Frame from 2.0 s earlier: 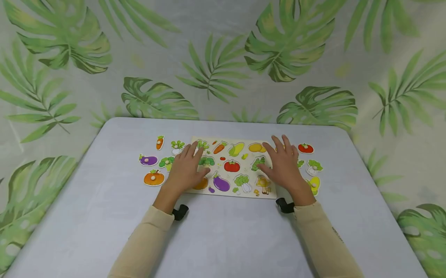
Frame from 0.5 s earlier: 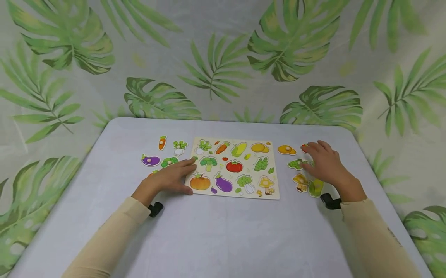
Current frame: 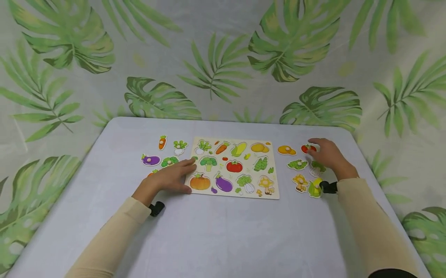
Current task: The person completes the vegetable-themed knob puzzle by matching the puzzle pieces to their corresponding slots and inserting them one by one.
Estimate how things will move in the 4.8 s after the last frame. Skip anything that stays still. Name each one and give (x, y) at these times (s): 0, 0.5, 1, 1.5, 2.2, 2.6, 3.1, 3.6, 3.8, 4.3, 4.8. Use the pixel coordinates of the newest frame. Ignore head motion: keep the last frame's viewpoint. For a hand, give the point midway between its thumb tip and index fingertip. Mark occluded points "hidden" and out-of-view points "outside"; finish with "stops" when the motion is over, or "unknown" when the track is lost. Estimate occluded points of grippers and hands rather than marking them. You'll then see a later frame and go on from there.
red tomato puzzle piece: (309, 149) (309, 149) (307, 150) (306, 150) (308, 144) (305, 137) (285, 141) (266, 148) (260, 150) (247, 159) (239, 164)
right hand: (309, 147) (313, 149) (310, 150) (308, 149) (310, 143) (306, 136) (287, 140) (269, 146) (263, 149) (249, 157) (242, 162)

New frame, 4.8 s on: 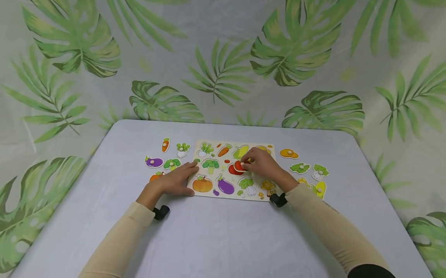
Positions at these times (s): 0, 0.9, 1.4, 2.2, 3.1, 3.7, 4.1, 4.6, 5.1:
right hand: (244, 165) (240, 169) (239, 168) (238, 167) (238, 167) (246, 165) (283, 171) (319, 170) (323, 174)

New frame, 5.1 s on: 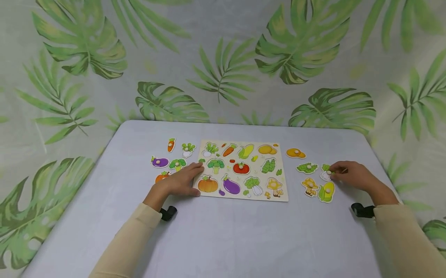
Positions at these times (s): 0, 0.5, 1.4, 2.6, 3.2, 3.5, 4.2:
green and white cabbage puzzle piece: (327, 172) (326, 172) (327, 173) (322, 163) (302, 165) (284, 168) (260, 179)
right hand: (331, 174) (329, 173) (330, 174) (325, 165) (305, 168) (287, 170) (263, 180)

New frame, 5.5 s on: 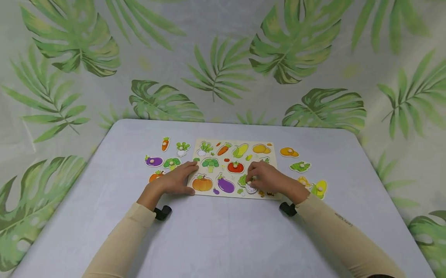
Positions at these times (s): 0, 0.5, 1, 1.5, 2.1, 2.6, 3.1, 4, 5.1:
yellow corn puzzle piece: (319, 189) (319, 189) (319, 189) (319, 189) (319, 189) (319, 189) (319, 191) (323, 190) (307, 181)
right hand: (251, 184) (251, 186) (251, 181) (274, 169) (318, 169) (321, 187) (320, 191) (323, 189) (310, 180)

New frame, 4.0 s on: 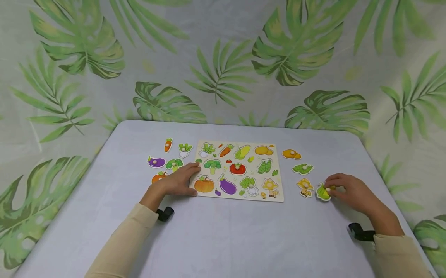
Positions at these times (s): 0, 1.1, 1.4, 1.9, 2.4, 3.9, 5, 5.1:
yellow corn puzzle piece: (325, 192) (309, 183) (297, 178) (282, 174) (266, 165) (242, 152) stops
right hand: (326, 191) (312, 182) (300, 177) (285, 174) (269, 164) (246, 150) stops

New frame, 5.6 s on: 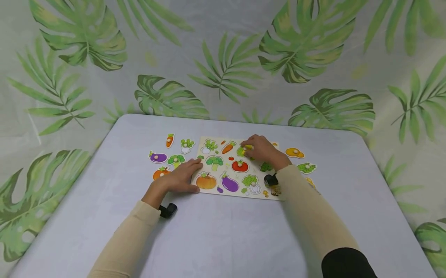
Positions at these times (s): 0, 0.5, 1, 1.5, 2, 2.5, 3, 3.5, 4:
right hand: (246, 149) (266, 156) (299, 150) (301, 151) (298, 151) (297, 151) (296, 151) (297, 150) (294, 146)

